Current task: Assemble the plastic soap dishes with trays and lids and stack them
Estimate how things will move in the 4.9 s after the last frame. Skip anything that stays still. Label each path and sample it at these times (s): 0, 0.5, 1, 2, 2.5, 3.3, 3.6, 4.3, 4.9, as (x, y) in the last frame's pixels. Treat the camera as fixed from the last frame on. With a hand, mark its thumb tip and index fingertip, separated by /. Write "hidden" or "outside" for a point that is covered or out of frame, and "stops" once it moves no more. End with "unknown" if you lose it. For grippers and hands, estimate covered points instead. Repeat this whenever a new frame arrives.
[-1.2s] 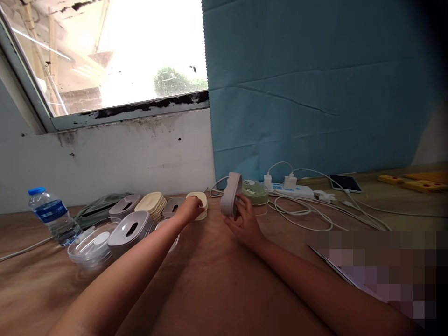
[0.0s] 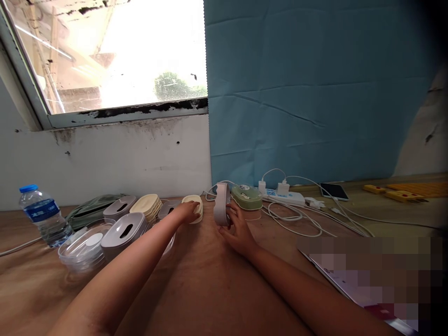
mauve slotted soap dish insert: (222, 203) (205, 197) (164, 196) (164, 204) (163, 203) (162, 202) (166, 205) stops
green slotted soap dish insert: (246, 197) (246, 197) (246, 197) (246, 197) (246, 197) (246, 197) (237, 208) (200, 253) (190, 309)
clear soap dish lid: (246, 189) (246, 189) (246, 189) (246, 189) (246, 189) (246, 189) (236, 200) (201, 238) (206, 265)
left hand: (199, 216)/(200, 204) (179, 269)/(186, 264) (134, 302)/(139, 302) (136, 302)/(141, 301) (135, 304)/(142, 302) (139, 285)/(149, 281) (141, 285)/(149, 286) (159, 283)/(158, 265) outside/(174, 264)
right hand: (221, 227)/(219, 210) (204, 218)/(203, 204) (165, 208)/(167, 203) (165, 208)/(170, 210) (164, 207)/(169, 210) (158, 206)/(162, 203) (221, 192)/(232, 180) (206, 275)/(201, 228) (210, 308)/(205, 250)

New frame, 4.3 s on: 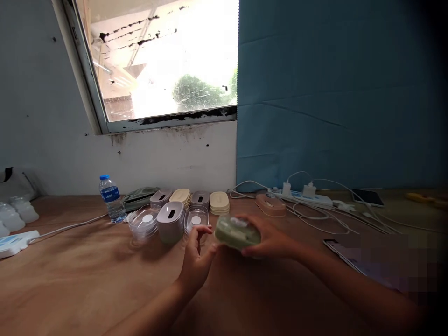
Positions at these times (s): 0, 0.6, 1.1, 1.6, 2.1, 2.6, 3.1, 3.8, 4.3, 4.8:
green slotted soap dish insert: (237, 234) (234, 270) (244, 281) (235, 272) (235, 273) (236, 266) (234, 265) (231, 254) (245, 206) (201, 201)
clear soap dish lid: (237, 223) (245, 240) (241, 231) (197, 216) stops
cream soap dish tray: hidden (233, 270) (233, 271) (234, 272) (234, 271) (234, 266) (238, 288) (232, 291) (231, 289) (229, 265)
left hand: (214, 245)/(211, 234) (225, 301)/(219, 237) (235, 271)/(247, 266) (195, 231)/(202, 226) (192, 229)/(199, 223) (224, 284)/(227, 255) (227, 289)/(224, 268) (219, 258)/(219, 248) (216, 285)/(219, 270) (212, 272)/(214, 271)
right hand: (245, 247)/(237, 215) (252, 265)/(243, 229) (248, 248)/(248, 230) (247, 252)/(243, 240) (255, 301)/(234, 251) (252, 298)/(237, 241) (254, 303)/(239, 241) (254, 264)/(240, 249) (265, 213)/(248, 209) (219, 210)/(211, 199)

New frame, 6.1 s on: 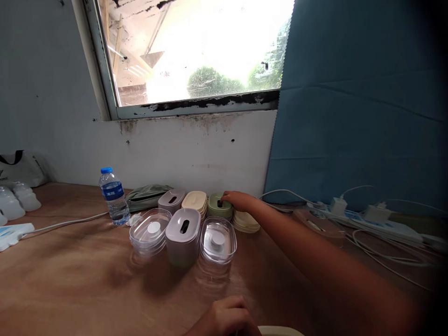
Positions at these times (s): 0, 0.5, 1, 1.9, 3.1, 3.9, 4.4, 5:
cream soap dish tray: (279, 331) (281, 335) outside (260, 237) (250, 210) stops
peach slotted soap dish insert: (318, 226) (318, 226) (318, 226) (318, 226) (310, 226) (308, 225) (301, 220) outside
clear soap dish lid: (318, 218) (318, 218) (318, 218) (318, 218) (311, 219) (311, 220) (307, 216) outside
left hand: outside outside outside (267, 306)/(274, 288) (244, 317)/(257, 319) (247, 323)/(257, 330) (247, 326)/(259, 333) outside/(273, 312)
right hand: (234, 203)/(221, 205) (235, 205)/(220, 204) (256, 207)/(245, 207) (289, 288)/(270, 275) (299, 219)/(316, 206) (307, 229)/(330, 215) (304, 231)/(325, 213) outside/(342, 318)

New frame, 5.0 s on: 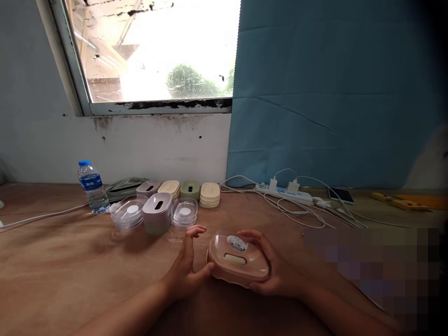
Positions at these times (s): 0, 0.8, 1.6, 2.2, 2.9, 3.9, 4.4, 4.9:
peach slotted soap dish insert: (238, 261) (233, 265) (234, 265) (234, 266) (234, 261) (248, 221) (230, 177) (212, 220)
clear soap dish lid: (238, 249) (247, 226) (191, 199) (184, 208) stops
cream soap dish tray: (235, 259) (232, 263) (230, 262) (230, 262) (233, 260) (234, 262) (233, 261) (235, 269)
left hand: (210, 264)/(206, 233) (217, 292)/(211, 240) (219, 285)/(222, 265) (218, 287)/(220, 269) (219, 287)/(210, 243) (215, 279)/(218, 252) (208, 275)/(221, 271) (206, 285)/(230, 285)
right hand: (252, 284)/(245, 234) (263, 242)/(249, 224) (198, 197)/(201, 186) (188, 208)/(190, 202) (254, 295)/(233, 237) (253, 238)/(247, 223) (229, 191)/(226, 185) (219, 235)/(217, 229)

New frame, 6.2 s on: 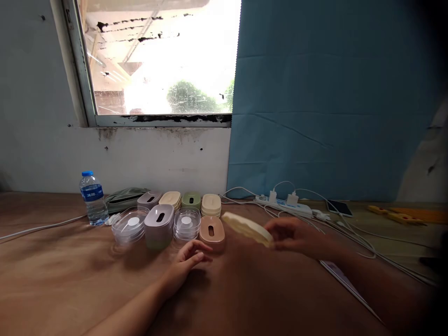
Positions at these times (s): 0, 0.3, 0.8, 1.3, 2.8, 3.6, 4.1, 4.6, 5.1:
peach slotted soap dish insert: (211, 232) (211, 232) (211, 232) (211, 232) (211, 232) (211, 232) (211, 232) (212, 231) (213, 246)
cream soap dish tray: (247, 229) (218, 187) (209, 198) (211, 198) (214, 201) stops
left hand: (204, 254)/(208, 252) (207, 256)/(206, 259) (206, 254)/(205, 258) (206, 254)/(205, 257) (197, 247)/(187, 253) (196, 246)/(186, 252) (207, 260)/(197, 264) (215, 251)/(223, 234) (223, 276)/(226, 262)
right hand: (268, 245)/(261, 237) (223, 202)/(220, 197) (214, 207)/(208, 205) (215, 207)/(208, 202) (263, 247)/(273, 254) (264, 245)/(273, 252) (262, 250)/(267, 253) (251, 254)/(260, 258) (249, 245)/(253, 246)

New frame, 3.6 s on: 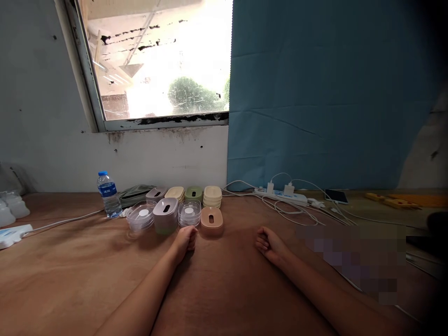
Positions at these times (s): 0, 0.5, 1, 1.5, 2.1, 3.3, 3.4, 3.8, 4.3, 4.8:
peach slotted soap dish insert: (211, 220) (211, 220) (212, 218) (212, 231) (210, 232) (213, 230) (214, 227) (221, 226) (233, 248) (236, 256)
cream soap dish tray: (213, 192) (213, 192) (213, 192) (213, 192) (211, 192) (249, 251) (244, 252) (234, 258) (236, 269) (237, 272)
left hand: (197, 230)/(189, 234) (205, 238)/(198, 242) (214, 234)/(221, 220) (220, 252)/(223, 241) (210, 250)/(214, 245) (214, 247)/(211, 227) (215, 244)/(211, 230) (213, 246)/(213, 239) (217, 262)/(223, 250) (221, 266)/(227, 255)
right hand: (256, 228)/(264, 233) (254, 232)/(258, 234) (244, 234)/(251, 238) (243, 228)/(246, 228) (216, 197)/(216, 195) (271, 262)/(269, 253) (271, 270)/(263, 254) (263, 264)/(247, 260) (255, 276)/(241, 237) (257, 290)/(235, 246)

